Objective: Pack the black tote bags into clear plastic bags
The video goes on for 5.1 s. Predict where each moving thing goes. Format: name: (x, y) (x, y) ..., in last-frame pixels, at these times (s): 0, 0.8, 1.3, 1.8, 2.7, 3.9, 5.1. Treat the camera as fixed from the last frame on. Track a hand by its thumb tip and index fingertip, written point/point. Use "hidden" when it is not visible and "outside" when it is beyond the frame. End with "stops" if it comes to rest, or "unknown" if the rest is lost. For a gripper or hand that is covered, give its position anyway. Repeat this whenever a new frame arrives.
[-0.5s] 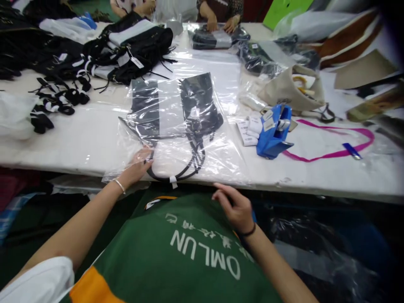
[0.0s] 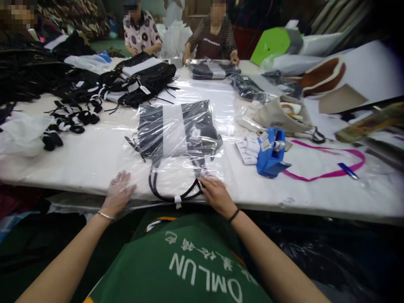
black tote bag with white paper band: (175, 131) (175, 131) (175, 131) (178, 141) (174, 135) stops
clear plastic bag: (175, 151) (177, 160) (177, 160) (178, 166) (174, 154) stops
left hand: (134, 187)/(132, 174) (121, 227)/(128, 218) (165, 112)/(160, 106) (158, 117)/(150, 112) (175, 164)/(180, 155) (180, 175)/(185, 172) (185, 171)/(184, 164)
right hand: (205, 190)/(200, 180) (233, 226)/(221, 209) (182, 99)/(193, 91) (204, 115)/(211, 109) (233, 167)/(229, 161) unknown

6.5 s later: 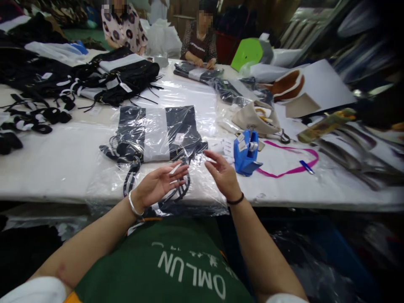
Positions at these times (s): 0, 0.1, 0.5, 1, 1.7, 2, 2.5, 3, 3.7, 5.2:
small barcode sticker: (175, 168) (178, 171) (170, 178) (165, 152) (136, 108) (132, 114) stops
left hand: (172, 170)/(184, 164) (174, 173)/(187, 169) (171, 178)/(184, 176) (155, 160)/(169, 162) (142, 130)/(139, 122) (139, 128)/(133, 117) (136, 128)/(135, 121) (134, 129)/(133, 122) (129, 123)/(130, 118) (136, 167)/(136, 152)
right hand: (209, 163)/(209, 151) (192, 170)/(189, 161) (181, 172)/(178, 170) (177, 157)/(177, 161) (143, 112)/(145, 116) (141, 118)/(142, 121) (140, 120)/(140, 122) (136, 124)/(133, 119) (172, 131)/(175, 123) (180, 141)/(182, 136)

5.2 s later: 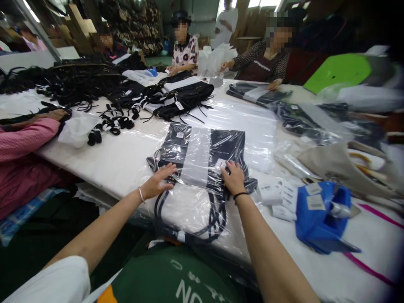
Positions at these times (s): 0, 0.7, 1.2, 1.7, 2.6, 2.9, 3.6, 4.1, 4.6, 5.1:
black tote bag with white paper band: (198, 157) (192, 161) (186, 162) (198, 163) (197, 160) stops
clear plastic bag: (194, 179) (190, 183) (181, 171) (197, 172) (196, 174) (193, 179) (193, 180) stops
left hand: (172, 184)/(175, 169) (177, 197)/(177, 198) (174, 190)/(174, 191) (155, 156)/(157, 151) (161, 160)/(163, 154) (160, 158)/(163, 153) (164, 161)/(165, 154) (174, 160)/(173, 152) (163, 156)/(161, 148) (164, 155)/(154, 151)
right hand: (223, 169)/(225, 163) (164, 228)/(150, 227) unknown

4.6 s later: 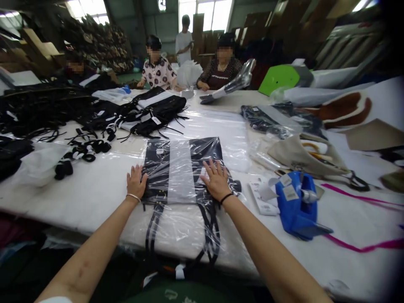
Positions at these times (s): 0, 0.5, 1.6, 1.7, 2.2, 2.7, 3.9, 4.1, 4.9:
black tote bag with white paper band: (181, 173) (180, 172) (166, 140) (152, 122) (185, 167) (186, 170) (188, 166) (189, 164) (186, 175)
clear plastic bag: (181, 196) (180, 197) (162, 169) (145, 153) (181, 189) (182, 193) (187, 187) (188, 185) (186, 196)
left hand: (147, 175)/(143, 167) (147, 173)/(136, 171) (149, 109)/(152, 112) (170, 68)/(172, 78) (239, 167)/(230, 171) (140, 179)/(132, 173) (153, 178)/(150, 178) (150, 186)/(147, 183) (157, 247)/(165, 241)
right hand: (202, 177)/(205, 165) (196, 182)/(199, 171) (182, 169)/(187, 153) (172, 163)/(177, 146) (238, 184)/(219, 181) (231, 200)/(236, 187) (226, 194)/(233, 182) unknown

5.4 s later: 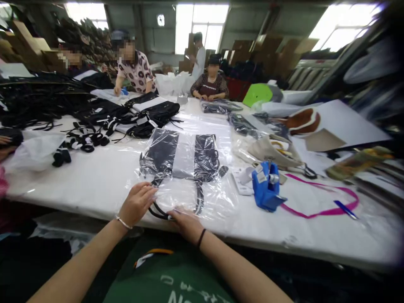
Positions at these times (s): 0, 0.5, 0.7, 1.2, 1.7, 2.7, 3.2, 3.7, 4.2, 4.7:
left hand: (152, 197)/(158, 190) (176, 212)/(178, 207) (172, 227)/(175, 228) (152, 231)/(163, 221) (118, 239)/(131, 231) (193, 222)/(201, 208) (192, 227)/(203, 220) (121, 206)/(113, 194) (133, 190)/(131, 187) (185, 175)/(186, 174)
right hand: (170, 223)/(166, 214) (178, 190)/(176, 180) (178, 197)/(173, 188) (178, 220)/(172, 210) (190, 223)/(183, 212) (239, 223)/(245, 231) (206, 185)/(203, 192) (166, 182)/(172, 173) (152, 191)/(159, 177) (166, 183)/(161, 179)

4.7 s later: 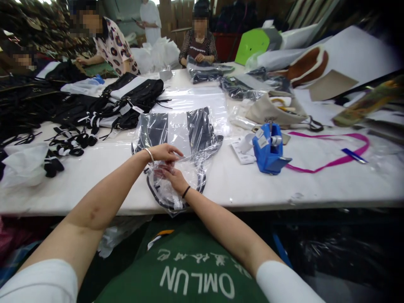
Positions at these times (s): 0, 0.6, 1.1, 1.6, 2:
left hand: (180, 157)/(182, 155) (174, 156)/(170, 160) stops
right hand: (162, 170)/(158, 167) (177, 165)/(171, 167) (171, 177)/(171, 177) (183, 159)/(181, 154) (305, 156)/(298, 156)

